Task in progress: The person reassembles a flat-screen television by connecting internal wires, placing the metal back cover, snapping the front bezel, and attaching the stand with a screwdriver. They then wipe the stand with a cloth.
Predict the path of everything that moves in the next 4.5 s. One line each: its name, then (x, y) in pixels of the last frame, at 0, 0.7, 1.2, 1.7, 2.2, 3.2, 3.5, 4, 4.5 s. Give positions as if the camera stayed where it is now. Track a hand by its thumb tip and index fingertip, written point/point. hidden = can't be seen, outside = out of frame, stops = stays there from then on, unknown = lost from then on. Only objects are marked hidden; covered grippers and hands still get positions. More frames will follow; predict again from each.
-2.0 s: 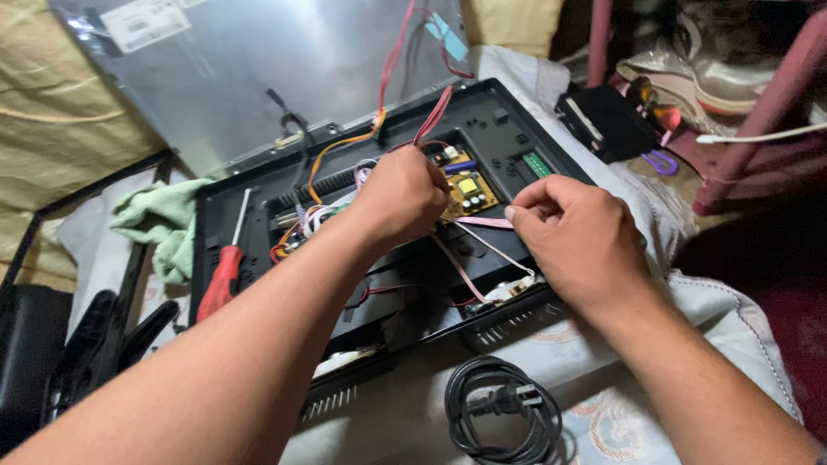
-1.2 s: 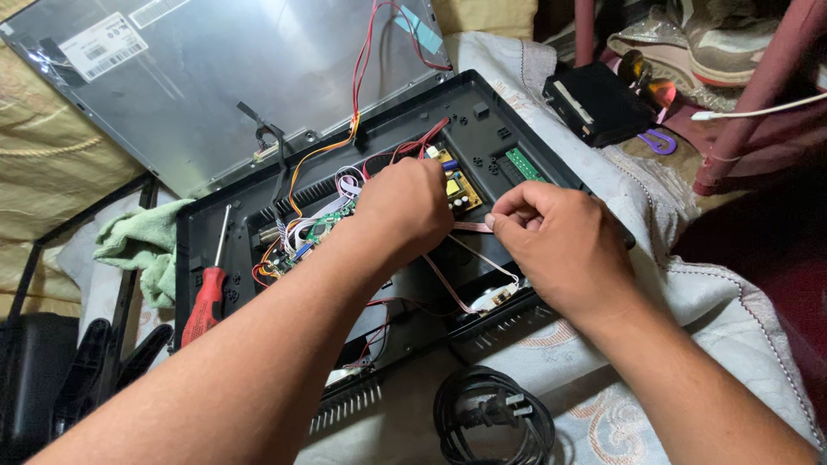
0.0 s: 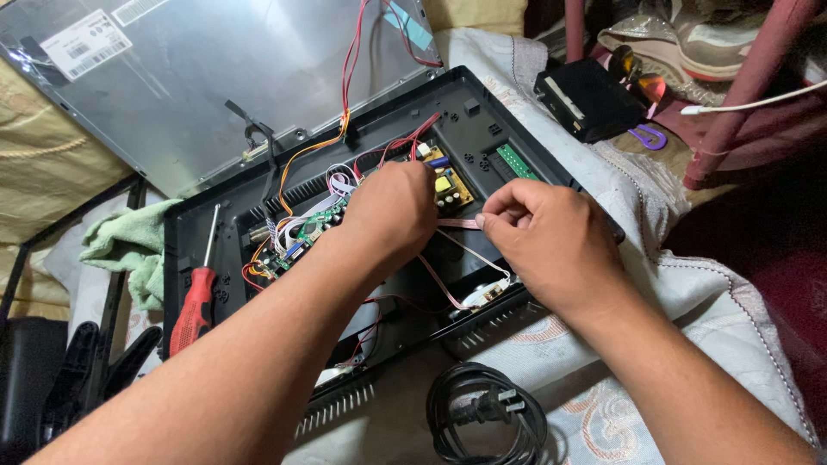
green main circuit board: (320, 225) (325, 223) (312, 225) (339, 202) (336, 200) (334, 187) (336, 194) (334, 189) (312, 172)
pink ribbon cable: (474, 223) (467, 225) (462, 223) (450, 215) (435, 223) (408, 224) stops
left hand: (424, 198)/(421, 200) (435, 204)/(425, 199) (417, 202)/(427, 179) (333, 232)/(320, 209) (319, 216)/(319, 212) (321, 207)/(321, 200) (315, 207)/(323, 197) (314, 210)/(310, 213) (302, 194)/(303, 203)
right hand: (483, 218)/(490, 215) (477, 225)/(485, 222) (473, 219)/(480, 218) (460, 217)/(467, 215) (441, 227)/(452, 223) (419, 239)/(427, 231) (415, 240)/(424, 229) (415, 241)/(425, 235) (419, 239)/(427, 228)

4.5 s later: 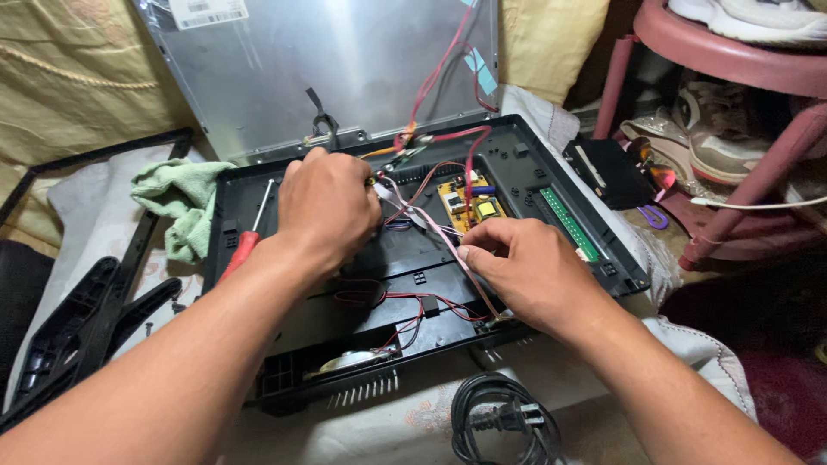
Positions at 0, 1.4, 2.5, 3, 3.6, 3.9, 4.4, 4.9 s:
green main circuit board: (380, 173) (401, 231) (407, 233) (411, 242) (382, 239) stops
pink ribbon cable: (456, 235) (567, 255) (478, 210) (518, 238) stops
left hand: (366, 189)/(361, 198) (351, 255)/(371, 235) (366, 249)/(379, 239) (377, 257)/(382, 255) (270, 216)/(286, 205) (301, 236)/(304, 215) (297, 232)/(309, 218) (310, 244)/(306, 244)
right hand: (467, 255)/(470, 249) (488, 260)/(475, 255) (481, 211)/(487, 212) (456, 226)/(449, 221) (407, 257)/(406, 239) (410, 252)/(408, 235) (400, 259)/(398, 237) (395, 264)/(397, 241)

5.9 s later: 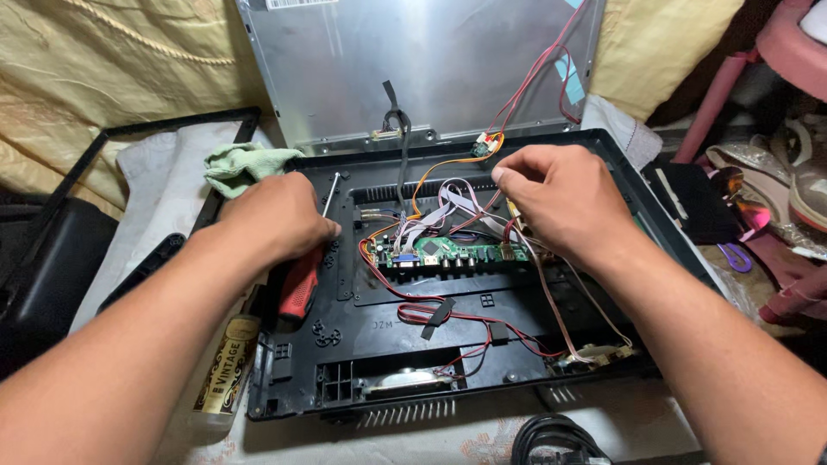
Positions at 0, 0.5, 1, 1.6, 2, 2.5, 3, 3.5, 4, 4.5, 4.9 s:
red-handled screwdriver: (311, 252) (250, 220) (257, 267) (257, 234) stops
metal-backed LCD panel: (420, 52) (420, 52) (420, 52) (420, 52) (422, 52) (428, 60) (445, 55) (528, 169) (508, 291) (498, 288) (492, 284)
left hand: (331, 234)/(298, 225) (269, 184)/(259, 185) (282, 213)/(258, 207) (251, 51)/(279, 70) (224, 36)/(271, 62) (239, 36)/(280, 59) (240, 54)/(248, 67) (234, 144)/(245, 147) (268, 207)/(267, 225) (276, 225)/(278, 226) (277, 224)/(281, 232)
right hand: (502, 176)/(506, 172) (507, 177)/(512, 178) (528, 147)/(525, 156) (608, 26)/(589, 50) outside/(575, 15) outside/(585, 22) outside/(650, 16) (788, 88)/(729, 96) (727, 217)/(695, 230) (674, 244)/(677, 227) (661, 240)/(674, 224)

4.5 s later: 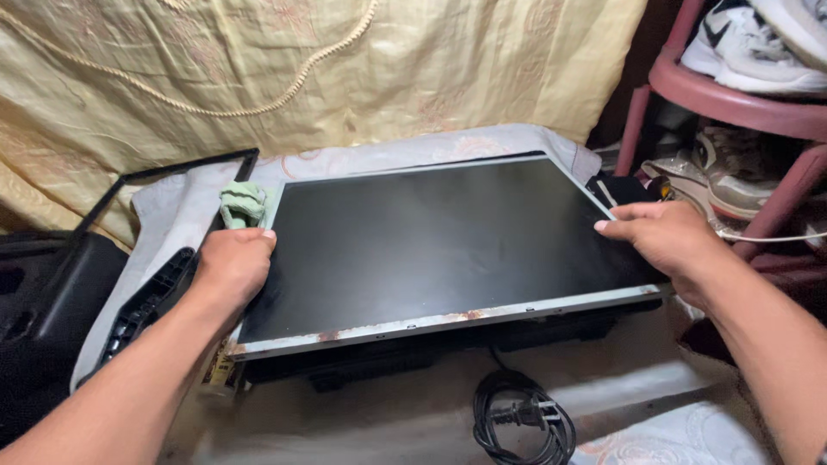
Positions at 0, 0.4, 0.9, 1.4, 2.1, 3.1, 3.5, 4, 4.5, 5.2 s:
metal-backed LCD panel: (437, 239) (433, 236) (433, 242) (458, 246) (425, 245) (430, 246) (424, 243) (426, 242) (421, 254) (421, 236)
left hand: (275, 234)/(276, 237) (276, 232)/(279, 241) (279, 235)/(276, 231) (354, 189)/(367, 183) (293, 239)/(306, 233) (288, 283)/(266, 283) (281, 275)/(268, 275) (281, 286)/(271, 253) (268, 300)/(264, 284) (348, 254)/(304, 227)
right hand: (598, 229)/(603, 217) (589, 227)/(600, 216) (584, 204)/(589, 218) (590, 182)/(594, 203) (597, 167)/(591, 186) (608, 238)/(619, 262) (602, 242)/(617, 274) (604, 244)/(618, 276) (604, 253)/(627, 264) (489, 232)/(517, 192)

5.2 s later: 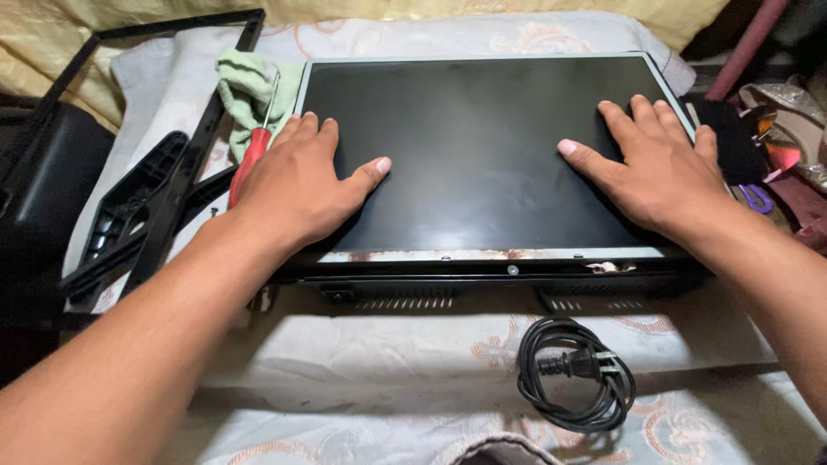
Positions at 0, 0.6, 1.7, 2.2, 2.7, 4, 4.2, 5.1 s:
black plastic bezel frame: (110, 149) (110, 149) (112, 160) (78, 138) (56, 58) outside outside (447, 122)
left hand: (382, 163)/(323, 120) (365, 165)/(318, 117) (1, 297)/(41, 306) outside outside outside outside (35, 93)/(101, 12)
right hand: (566, 153)/(610, 102) (556, 152)/(604, 101) (588, 181)/(613, 140) (587, 180)/(611, 141) (580, 173)/(620, 124) outside/(701, 104) outside/(712, 91) (804, 111)/(774, 138)

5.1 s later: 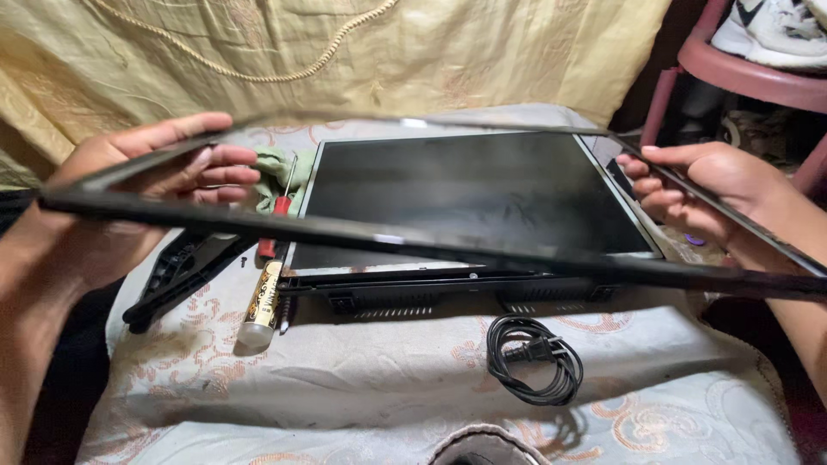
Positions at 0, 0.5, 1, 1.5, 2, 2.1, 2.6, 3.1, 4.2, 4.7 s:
black plastic bezel frame: (420, 181) (446, 196) (466, 179) (446, 182) (422, 197) (409, 194) (415, 227) (490, 189) (455, 191) (447, 202)
left hand: (198, 155)/(225, 121) (211, 172)/(235, 161) (207, 162)/(248, 167) (305, 201)/(334, 203) (255, 180)/(274, 194) (237, 174)/(257, 186) (273, 149)/(297, 171) (268, 141)/(316, 185) (302, 213)/(290, 193) (304, 213)/(298, 190)
right hand: (652, 156)/(639, 174) (640, 159)/(629, 171) (660, 150)/(645, 160) (643, 176)/(633, 180) (726, 165)/(647, 186) (713, 167)/(629, 191) (590, 215)/(557, 234) (640, 182)/(615, 200) (480, 242)/(455, 261) (486, 239)/(460, 274)

